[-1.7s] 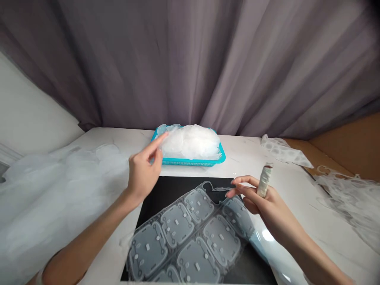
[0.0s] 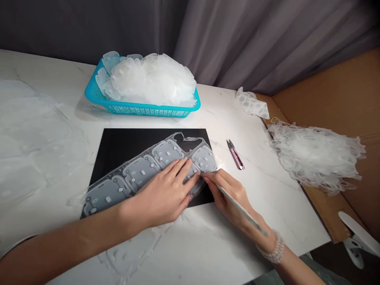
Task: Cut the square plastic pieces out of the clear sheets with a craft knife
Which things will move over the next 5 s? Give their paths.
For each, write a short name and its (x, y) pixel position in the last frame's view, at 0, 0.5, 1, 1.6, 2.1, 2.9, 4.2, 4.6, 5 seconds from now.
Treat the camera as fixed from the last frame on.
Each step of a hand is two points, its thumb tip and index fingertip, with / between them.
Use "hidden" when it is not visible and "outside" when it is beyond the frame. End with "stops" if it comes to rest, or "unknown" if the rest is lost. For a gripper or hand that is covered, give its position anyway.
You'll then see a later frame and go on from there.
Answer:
craft knife with white wrapped handle: (237, 206) (207, 204) (339, 161) (281, 204) (263, 181) (252, 188) (264, 177) (259, 174) (235, 165)
clear molded plastic sheet: (145, 186) (143, 187) (140, 187) (150, 194) stops
translucent square plastic piece: (204, 160) (204, 160) (278, 143) (179, 169) (178, 172) (184, 177) (174, 154) hidden hidden
left hand: (191, 194)/(198, 173) (190, 194)/(195, 173) (190, 194)/(200, 174) (180, 145)/(199, 154) (168, 142)/(194, 155) (172, 146)/(198, 162) (168, 152)/(166, 126) (117, 71)/(113, 38) (150, 120)/(161, 82)
right hand: (208, 179)/(200, 178) (199, 176)/(189, 164) (297, 141)/(291, 136) (224, 193)/(203, 181) (228, 153)/(232, 168) (206, 169)/(229, 175) (226, 154)/(241, 163) (230, 150)/(241, 160) (218, 149)/(221, 158)

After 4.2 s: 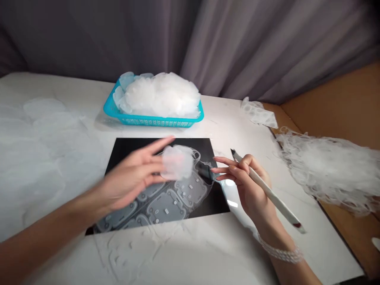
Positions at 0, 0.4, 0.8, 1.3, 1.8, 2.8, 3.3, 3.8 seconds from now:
craft knife with white wrapped handle: (267, 190) (262, 187) (238, 177) (266, 208) (222, 243) (196, 265) (248, 219) (276, 270)
clear molded plastic sheet: (150, 204) (150, 204) (150, 204) (151, 197) (144, 201) (147, 201) stops
translucent square plastic piece: (191, 188) (191, 188) (191, 188) (191, 188) (191, 188) (191, 188) (200, 183) (195, 191)
left hand: (171, 160)/(171, 135) (131, 88)/(130, 62) (157, 130)/(167, 98) (165, 219)/(180, 200) (166, 219)/(178, 201) (166, 220)/(175, 204) (162, 222)/(179, 203) unknown
right hand: (228, 165)/(244, 174) (232, 161)/(244, 171) (219, 159)/(224, 168) (236, 172)/(218, 171) (189, 212)/(180, 209) (183, 214)/(175, 206) (220, 188)/(208, 185) (227, 219)/(209, 211)

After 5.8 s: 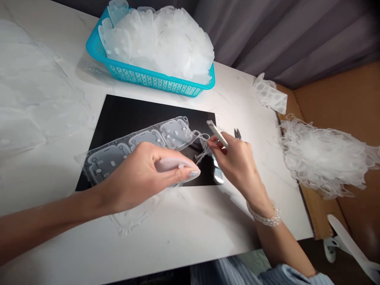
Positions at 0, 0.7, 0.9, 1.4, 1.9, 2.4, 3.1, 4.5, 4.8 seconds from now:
craft knife with white wrapped handle: (217, 135) (253, 148) (253, 149) (248, 147) (245, 146) (249, 171) (262, 152) (247, 117) (240, 129)
translucent square plastic piece: (177, 169) (183, 166) (184, 165) (185, 164) (186, 164) (191, 152) (126, 35) hidden hidden
left hand: (194, 171)/(198, 178) (187, 160)/(196, 151) (179, 154)/(190, 152) (177, 153)/(191, 153) (177, 153)/(193, 152) (162, 128)/(176, 134) (123, 55)/(132, 38) (162, 114)/(167, 114) (157, 145)/(168, 139)
right hand: (211, 144)/(209, 147) (203, 164)/(202, 165) (205, 162)/(206, 165) (206, 158)/(206, 162) (207, 153)/(207, 161) (201, 165)/(200, 167) (243, 134)/(225, 145) (235, 122)/(242, 114) (259, 102)/(206, 120)

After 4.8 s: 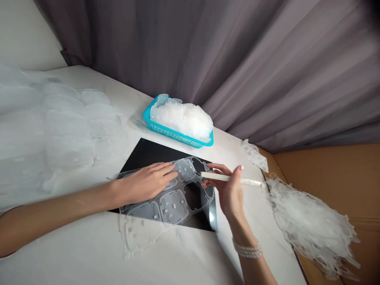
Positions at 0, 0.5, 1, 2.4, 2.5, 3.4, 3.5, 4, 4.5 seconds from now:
craft knife with white wrapped handle: (230, 179) (202, 181) (195, 186) (250, 197) (239, 225) (187, 166) (186, 165) (208, 161) (220, 160)
translucent square plastic piece: (185, 169) (185, 169) (185, 169) (208, 169) (179, 179) (169, 180) (168, 181) (169, 167) (174, 175)
left hand: (167, 180)/(177, 177) (163, 183)/(176, 177) (163, 183)/(175, 179) (178, 168)/(185, 178) (179, 161)/(188, 181) (180, 182)/(182, 182) (177, 182)/(176, 188) (182, 161)/(185, 163) (182, 161)/(193, 161)
right hand: (240, 164)/(208, 168) (181, 171)/(178, 172) (179, 173)/(175, 177) (222, 177)/(212, 171) (205, 189)/(188, 185) (180, 174)/(180, 182) (179, 175)/(179, 182) (206, 166)/(203, 171) (190, 168)/(191, 173)

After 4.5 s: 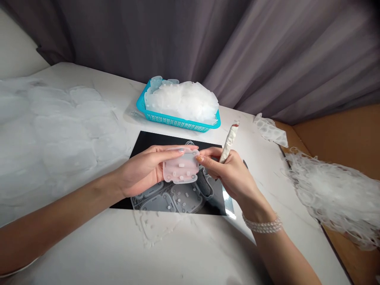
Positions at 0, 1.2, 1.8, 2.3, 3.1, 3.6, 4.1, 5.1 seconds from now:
craft knife with white wrapped handle: (229, 142) (242, 139) (229, 145) (232, 143) (224, 146) (222, 113) (219, 148) (207, 171)
clear molded plastic sheet: (167, 192) (167, 192) (167, 192) (167, 192) (167, 192) (167, 192) (168, 189) (174, 182)
translucent square plastic piece: (180, 165) (189, 153) (188, 158) (188, 158) (191, 161) hidden hidden hidden
left hand: (185, 150)/(197, 149) (178, 139)/(190, 147) (179, 152)/(183, 137) (177, 149)/(182, 135) (177, 150)/(182, 140) (169, 140)/(176, 135) (163, 153)/(162, 157) (171, 189)/(179, 172)
right hand: (195, 157)/(197, 162) (206, 149)/(206, 154) (202, 152)/(204, 149) (201, 152)/(199, 149) (202, 149)/(200, 153) (218, 113)/(214, 112) (209, 157)/(211, 161) (182, 166)/(179, 167)

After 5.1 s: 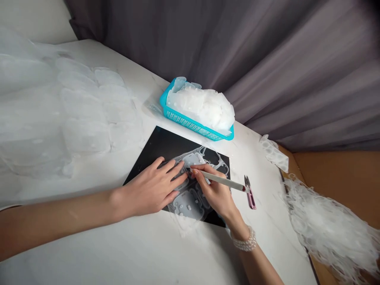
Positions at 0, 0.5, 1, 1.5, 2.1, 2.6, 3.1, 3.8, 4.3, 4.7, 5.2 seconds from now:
craft knife with white wrapped handle: (218, 180) (217, 183) (200, 205) (194, 204) (303, 195) (268, 177) (261, 173) (262, 174) (271, 177) (267, 175) (265, 175)
clear molded plastic sheet: (185, 184) (185, 185) (185, 186) (187, 181) (193, 190) (192, 196) stops
translucent square plastic piece: (194, 162) (194, 162) (194, 162) (194, 162) (248, 173) (207, 171) (204, 170) (203, 169) (205, 181) (204, 180) (201, 180)
left hand: (179, 190)/(187, 175) (179, 191)/(188, 176) (177, 192)/(182, 179) (175, 191)/(183, 172) (193, 181)/(193, 178) (197, 168)/(201, 172) (195, 165)/(198, 170) (192, 161)/(198, 166) (192, 172)/(194, 149) (195, 172)/(194, 151) (194, 173)/(193, 156)
right hand: (194, 169)/(190, 169) (191, 168)/(186, 170) (189, 180)/(182, 176) (191, 174)/(182, 164) (280, 174)/(273, 169) (248, 163)/(238, 158) (264, 156)/(242, 155) (263, 154)/(237, 158) (266, 157)/(234, 159) stops

